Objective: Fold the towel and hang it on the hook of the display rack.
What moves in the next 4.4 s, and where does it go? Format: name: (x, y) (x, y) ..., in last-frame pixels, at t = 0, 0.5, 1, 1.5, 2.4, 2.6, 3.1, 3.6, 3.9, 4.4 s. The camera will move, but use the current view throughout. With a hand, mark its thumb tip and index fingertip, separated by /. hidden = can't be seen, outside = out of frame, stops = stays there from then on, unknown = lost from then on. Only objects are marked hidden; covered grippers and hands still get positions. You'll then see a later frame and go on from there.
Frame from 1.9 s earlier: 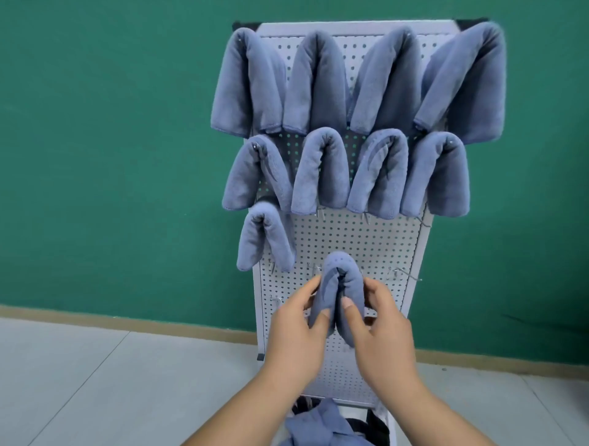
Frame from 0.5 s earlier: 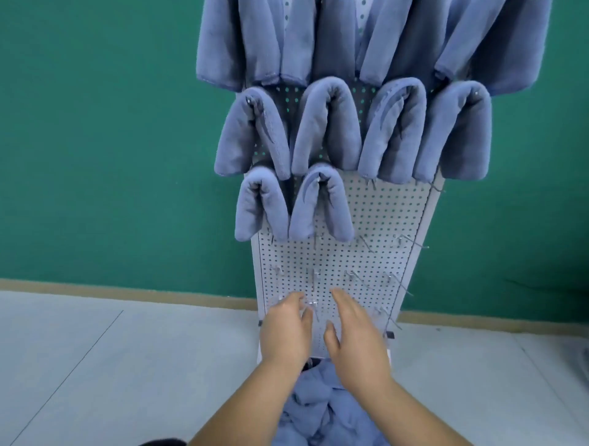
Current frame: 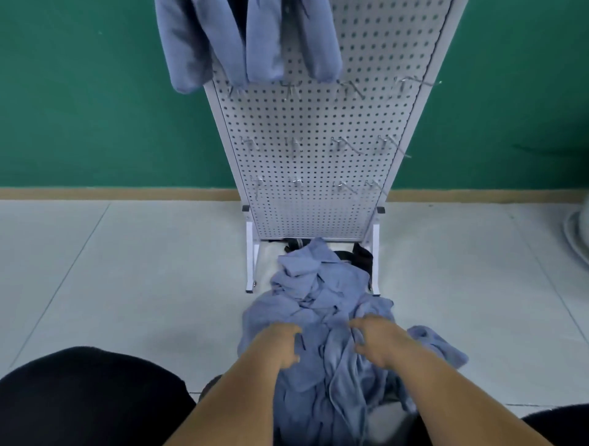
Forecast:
blue towel: (281, 317) (281, 317) (284, 319) (303, 314) (393, 270) (360, 253) (361, 248) (359, 250) (356, 245) (351, 236)
left hand: (297, 354)/(295, 329) (276, 354)/(275, 344) (290, 330)/(292, 324) (336, 237)/(351, 230) (354, 189)/(355, 177) (339, 174)/(336, 174) (368, 189)/(358, 179) (340, 196)/(344, 194) (328, 189)/(326, 192) (315, 166)/(308, 172)
right hand: (355, 343)/(348, 321) (342, 357)/(337, 333) (333, 345)/(328, 319) (327, 268)/(341, 229) (377, 176)/(395, 196) (369, 200)/(372, 186) (363, 183)/(377, 205) (360, 186)/(373, 207) (379, 188)/(385, 200) (429, 191)/(420, 190)

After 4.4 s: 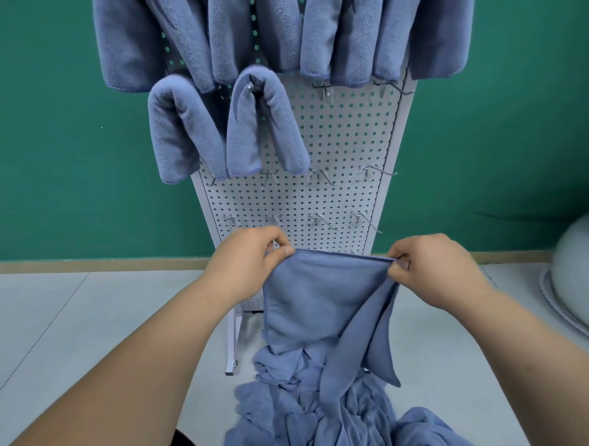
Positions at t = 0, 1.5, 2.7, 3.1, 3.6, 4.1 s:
blue towel: (331, 313) (326, 284) (326, 319) (339, 328) (335, 329) (342, 337)
left hand: (291, 246)/(285, 252) (288, 243)/(290, 248) (337, 272)/(330, 256) (338, 267)/(336, 260) (334, 276)/(336, 264) (340, 280)/(339, 265)
right hand: (400, 266)/(392, 265) (388, 271)/(379, 269) (358, 283)/(348, 268) (348, 270)/(362, 279) (348, 281)/(345, 270) (347, 286)/(354, 288)

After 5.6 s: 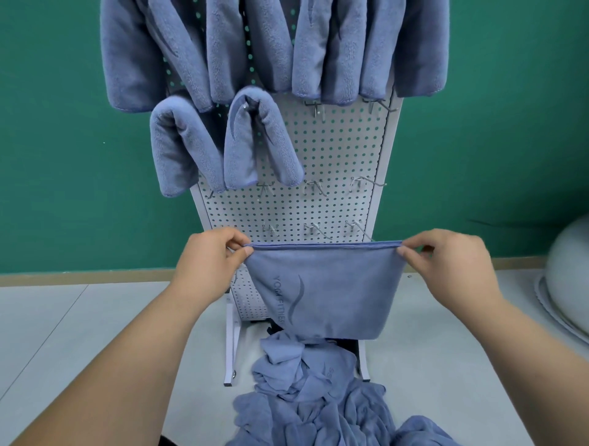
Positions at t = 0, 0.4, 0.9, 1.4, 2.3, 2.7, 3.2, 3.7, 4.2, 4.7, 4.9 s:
blue towel: (326, 290) (328, 292) (338, 257) (339, 313) (329, 330) (328, 306) (315, 302) (327, 323) (320, 330) (315, 289) (314, 281)
left hand: (248, 249)/(248, 248) (240, 238)/(243, 236) (247, 217)/(253, 223) (287, 249)/(284, 252) (321, 279)/(332, 271) (307, 276)/(311, 258) (295, 264)/(297, 262) (283, 278)/(283, 270) (326, 278)/(332, 271) (275, 233)/(285, 224) (258, 230)/(264, 219)
right hand: (403, 249)/(406, 249) (404, 255)/(404, 239) (432, 214)/(428, 219) (386, 242)/(379, 247) (335, 280)/(331, 267) (353, 266)/(349, 261) (366, 274)/(362, 273) (359, 282)/(358, 279) (328, 299)/(330, 274) (360, 324)/(376, 311) (369, 321)/(387, 307)

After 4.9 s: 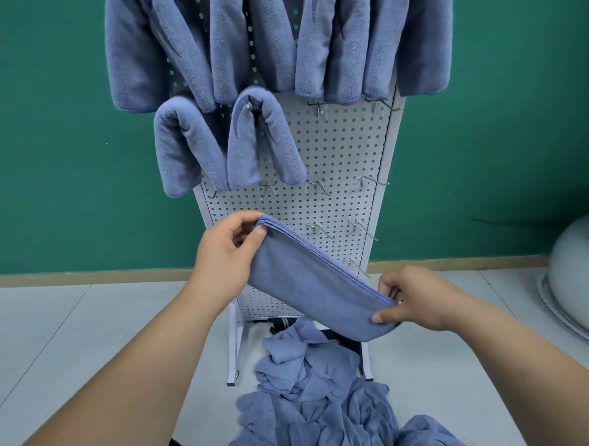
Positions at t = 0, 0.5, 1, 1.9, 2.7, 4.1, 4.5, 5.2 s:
blue towel: (318, 280) (335, 257) (343, 285) (341, 249) (338, 277) (331, 151) (323, 148) (318, 157)
left hand: (261, 229)/(268, 219) (249, 222)/(253, 230) (265, 254)/(252, 239) (265, 234)/(265, 247) (309, 254)/(292, 268) (310, 157)/(309, 117) (293, 144)/(298, 113) (298, 232)/(291, 218)
right hand: (373, 320)/(390, 306) (408, 243)/(408, 248) (405, 249)/(417, 227) (406, 236)/(408, 238) (369, 262)/(379, 261) (356, 141)/(353, 119) (350, 127)/(342, 114) (342, 235)/(349, 205)

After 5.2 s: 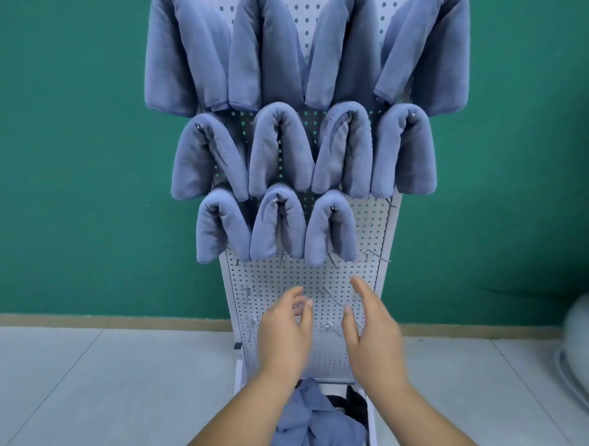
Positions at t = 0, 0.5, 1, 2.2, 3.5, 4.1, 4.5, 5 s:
blue towel: hidden outside outside (364, 420) (357, 377) (337, 419) (356, 394) (343, 382)
left hand: (309, 300)/(303, 286) outside outside (333, 359)/(340, 354) (307, 376)/(305, 371) (332, 370)/(327, 365) (306, 383)/(311, 382) (305, 363)/(306, 361)
right hand: (348, 307)/(354, 279) outside outside (371, 383)/(373, 372) (404, 324)/(414, 326) (350, 361)/(352, 364) (389, 337)/(389, 341) (416, 327)/(415, 332)

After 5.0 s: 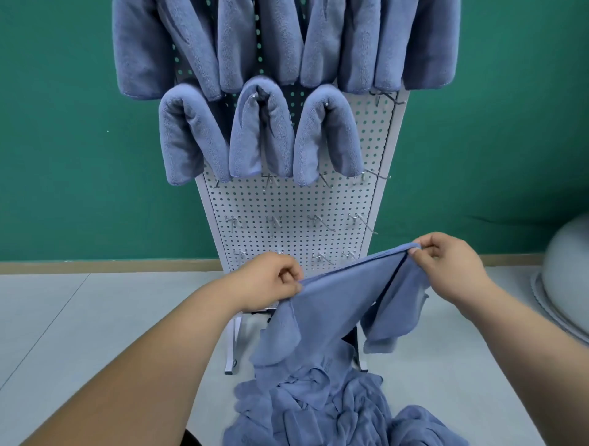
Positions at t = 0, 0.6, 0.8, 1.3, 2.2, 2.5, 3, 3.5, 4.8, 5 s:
blue towel: (336, 303) (336, 297) (336, 305) (343, 338) (342, 339) (332, 338) (331, 332) (339, 339) (329, 280) (340, 278)
left hand: (297, 288)/(298, 285) (261, 264)/(262, 268) (299, 256)/(301, 256) (318, 274)/(316, 279) (330, 277)/(329, 261) (338, 275)/(337, 262) (331, 275)/(330, 264) (335, 280)/(335, 279) (250, 233)/(250, 233) (250, 239)/(251, 236)
right hand: (413, 248)/(412, 253) (407, 263)/(409, 266) (378, 276)/(376, 272) (361, 292)/(362, 283) (359, 283)/(357, 281) (344, 284)/(356, 286) (343, 283)/(350, 282) (342, 292)/(346, 285) (428, 259)/(429, 264) (441, 247)/(446, 245)

